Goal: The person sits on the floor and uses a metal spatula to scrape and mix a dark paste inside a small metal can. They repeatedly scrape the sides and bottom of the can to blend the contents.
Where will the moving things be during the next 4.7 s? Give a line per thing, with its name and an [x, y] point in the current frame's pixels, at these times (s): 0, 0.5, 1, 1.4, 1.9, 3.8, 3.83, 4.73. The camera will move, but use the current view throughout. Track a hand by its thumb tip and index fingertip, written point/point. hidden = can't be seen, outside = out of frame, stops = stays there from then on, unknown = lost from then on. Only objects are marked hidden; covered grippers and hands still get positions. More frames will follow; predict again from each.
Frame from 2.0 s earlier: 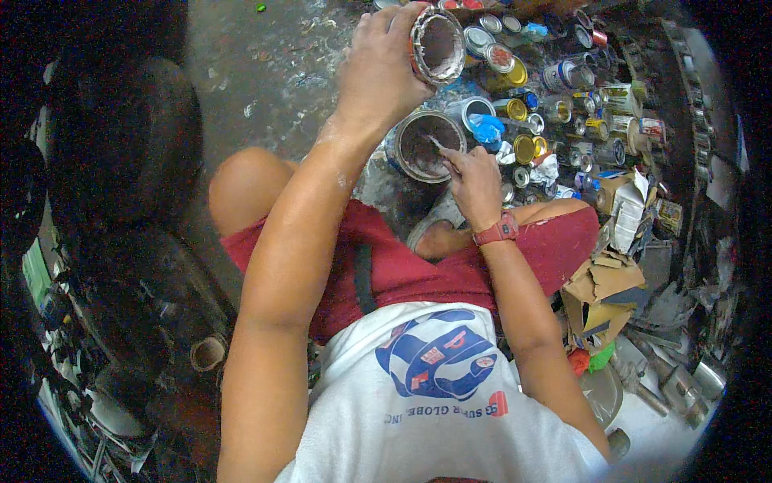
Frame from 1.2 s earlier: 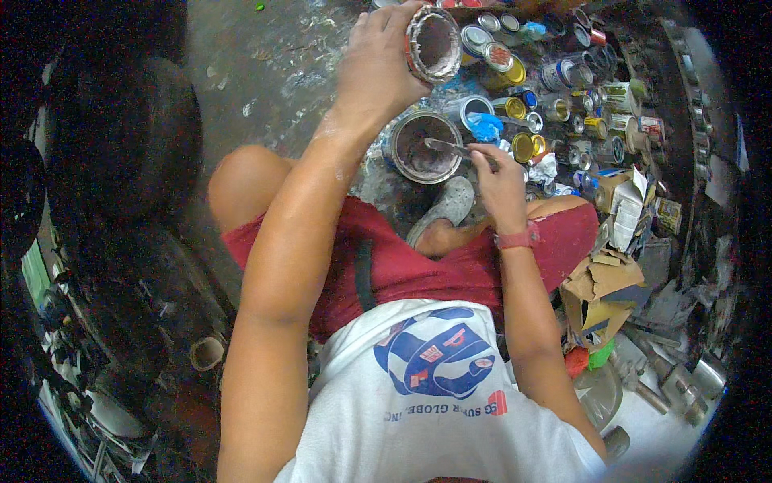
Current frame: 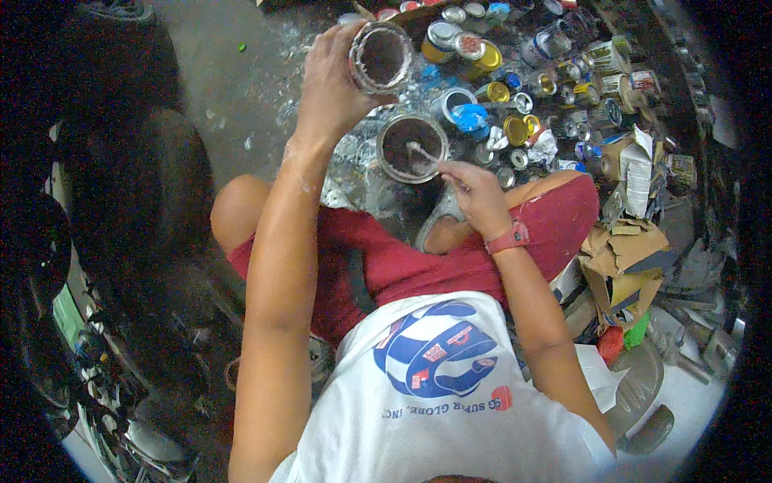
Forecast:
small metal can with blue label: [378, 58] [379, 59] [378, 60] [379, 61] [390, 57] [406, 82] [407, 85] [399, 74]
long metal spatula: [434, 162] [439, 164] [437, 157] [442, 160] [573, 131] [506, 148] [506, 144] [516, 149]
left hand: [390, 98]/[368, 24] [396, 96]/[370, 21] [396, 97]/[372, 22] [394, 96]/[369, 23] [414, 111]/[377, 21] [430, 134]/[381, 34] [430, 135]/[382, 36] [427, 128]/[364, 29]
right hand: [444, 179]/[439, 166] [453, 184]/[447, 171] [455, 186]/[447, 173] [468, 182]/[461, 170] [669, 198]/[654, 172] [496, 159]/[499, 134] [494, 155]/[498, 131] [547, 157]/[526, 145]

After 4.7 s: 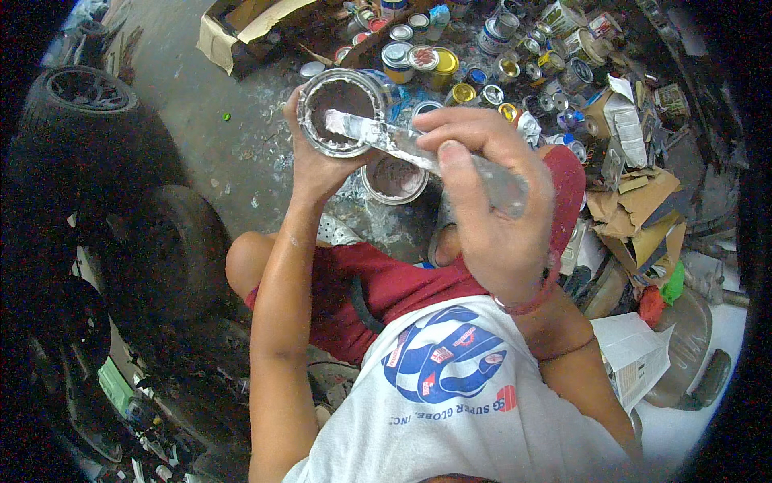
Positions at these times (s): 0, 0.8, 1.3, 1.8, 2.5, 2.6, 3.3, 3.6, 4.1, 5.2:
small metal can with blue label: [344, 112] [342, 111] [342, 111] [344, 110] [357, 122] [355, 121] [360, 117] [355, 110] [367, 115] [346, 114]
long metal spatula: [416, 151] [401, 146] [407, 146] [392, 152] [385, 141] [387, 160] [393, 161] [394, 159] [403, 141] [404, 147]
left hand: [384, 151]/[303, 83] [383, 150]/[303, 82] [381, 145]/[307, 85] [380, 147]/[310, 85] [387, 157]/[327, 84] [386, 156]/[324, 85] [384, 149]/[331, 83] [380, 143]/[326, 81] [380, 147]/[341, 82] [380, 147]/[312, 80]
right hand: [447, 146]/[428, 142] [417, 143]/[408, 139] [381, 171]/[422, 146] [370, 170]/[398, 149] [373, 151]/[376, 136] [370, 176]/[374, 155] [383, 176]/[385, 162] [386, 175]/[389, 159] [396, 154]/[397, 140] [394, 151]/[395, 143]

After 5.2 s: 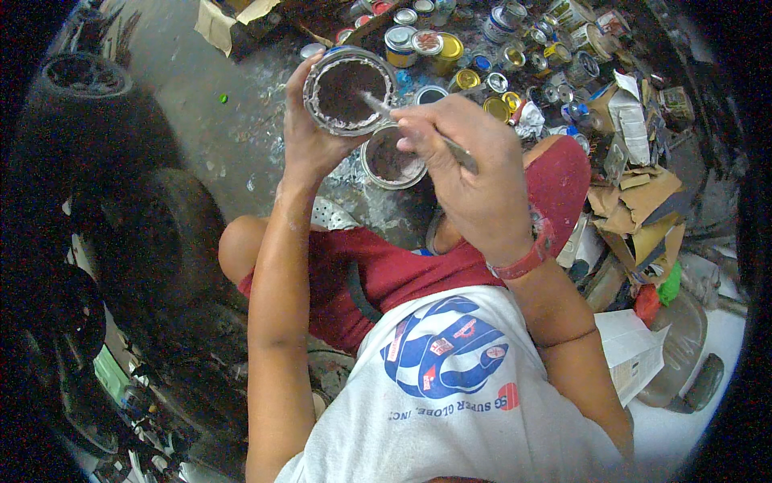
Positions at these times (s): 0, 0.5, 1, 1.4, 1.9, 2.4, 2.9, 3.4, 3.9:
small metal can with blue label: [350, 92] [355, 92] [358, 94] [357, 95] [360, 93] [343, 89] [333, 85] [316, 84] [344, 118]
long metal spatula: [414, 127] [408, 126] [414, 130] [403, 143] [419, 122] [432, 122] [442, 99] [493, 137] [425, 165]
left hand: [384, 128]/[315, 56] [389, 132]/[318, 55] [385, 128]/[328, 59] [385, 132]/[328, 61] [384, 125]/[333, 59] [373, 119]/[316, 60] [365, 107]/[305, 58] [345, 99]/[297, 57] [356, 138]/[342, 91]
right hand: [403, 130]/[404, 122] [394, 137]/[400, 121] [397, 154]/[407, 127] [394, 167]/[399, 142] [413, 136]/[414, 116] [461, 97]/[427, 106] [517, 84]/[475, 88] [588, 146]/[550, 138] [435, 175]/[435, 168]

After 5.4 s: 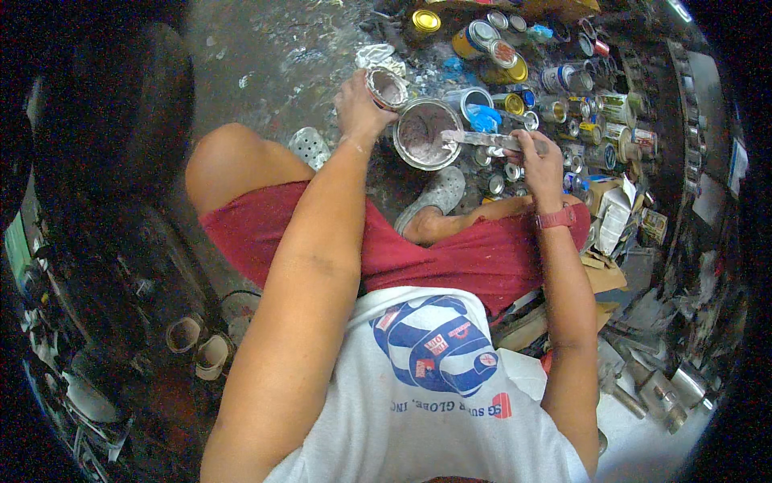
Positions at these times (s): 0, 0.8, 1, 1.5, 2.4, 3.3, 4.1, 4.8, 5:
small metal can with blue label: [384, 89] [381, 89] [384, 90] [386, 92] [394, 96] [389, 92] [432, 79] [424, 84] [435, 92]
long metal spatula: [489, 141] [485, 136] [473, 138] [464, 129] [485, 116] [464, 131] [476, 153] [528, 181] [547, 190]
left hand: [396, 117]/[361, 70] [396, 116]/[359, 71] [396, 117]/[363, 70] [400, 117]/[365, 72] [408, 123]/[373, 76] [405, 122]/[369, 71] [433, 109]/[436, 50] [428, 118]/[420, 49] [439, 129]/[427, 53]
right hand: [520, 133]/[513, 136] [517, 135]/[512, 136] [495, 143]/[493, 138] [462, 126]/[473, 130] [459, 103]/[488, 118] [471, 131]/[484, 138] [485, 169]/[483, 161] [563, 200]/[548, 190] [567, 226]/[566, 208]

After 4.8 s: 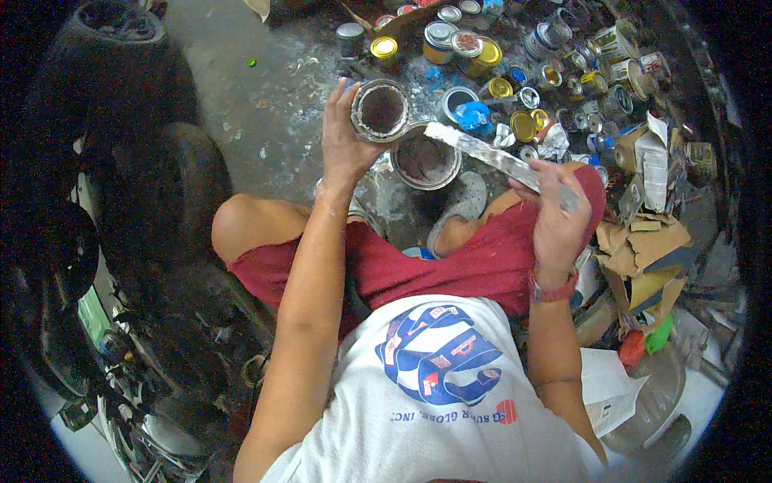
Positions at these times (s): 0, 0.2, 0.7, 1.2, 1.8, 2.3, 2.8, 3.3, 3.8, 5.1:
small metal can with blue label: [378, 110] [391, 113] [417, 125] [406, 117] [413, 121] [411, 123] [404, 122] [401, 118] [400, 117] [416, 122]
long metal spatula: [497, 161] [494, 163] [442, 153] [453, 156] [444, 146] [449, 161] [455, 158] [458, 159] [464, 172] [503, 170]
left hand: [400, 137]/[355, 84] [411, 144]/[367, 83] [426, 157]/[406, 96] [432, 153]/[381, 86] [435, 155]/[390, 86] [433, 158]/[388, 87] [429, 156]/[381, 88] [430, 155]/[378, 90] [427, 157]/[368, 87] [432, 162]/[396, 105]
right hand: [542, 166]/[526, 162] [533, 193]/[527, 173] [439, 186]/[443, 169] [459, 165]/[458, 151] [442, 178]/[445, 160] [452, 164]/[451, 154] [465, 151]/[454, 145] [472, 151]/[454, 146] [492, 183]/[476, 170] [532, 166]/[513, 162]

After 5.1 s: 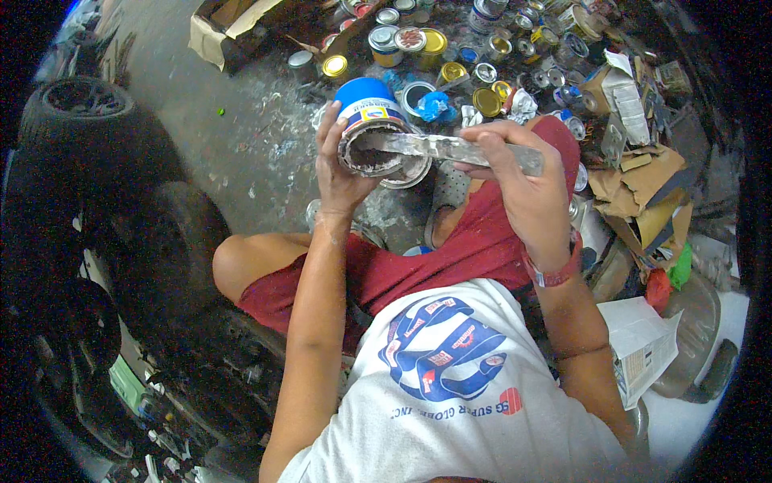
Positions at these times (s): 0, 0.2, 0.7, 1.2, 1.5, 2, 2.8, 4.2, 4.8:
small metal can with blue label: [370, 127] [362, 121] [359, 120] [367, 122] [366, 122] [367, 125] [312, 147] outside hidden
long metal spatula: [449, 149] [461, 161] [432, 171] [427, 157] [415, 162] [426, 145] [410, 153] [398, 164] hidden
left hand: [398, 159]/[345, 118] [396, 149]/[332, 115] [390, 146]/[335, 115] [392, 149]/[349, 109] [385, 151]/[357, 106] [386, 144]/[359, 102] [336, 147]/[291, 152] outside [332, 123]/[326, 127]
right hand: [473, 136]/[460, 138] [458, 180]/[474, 161] [428, 178]/[452, 183] [406, 166]/[439, 166] [400, 162]/[419, 162] [425, 141]/[433, 144] [408, 146]/[416, 142] [368, 177]/[372, 171] [392, 143]/[403, 147]

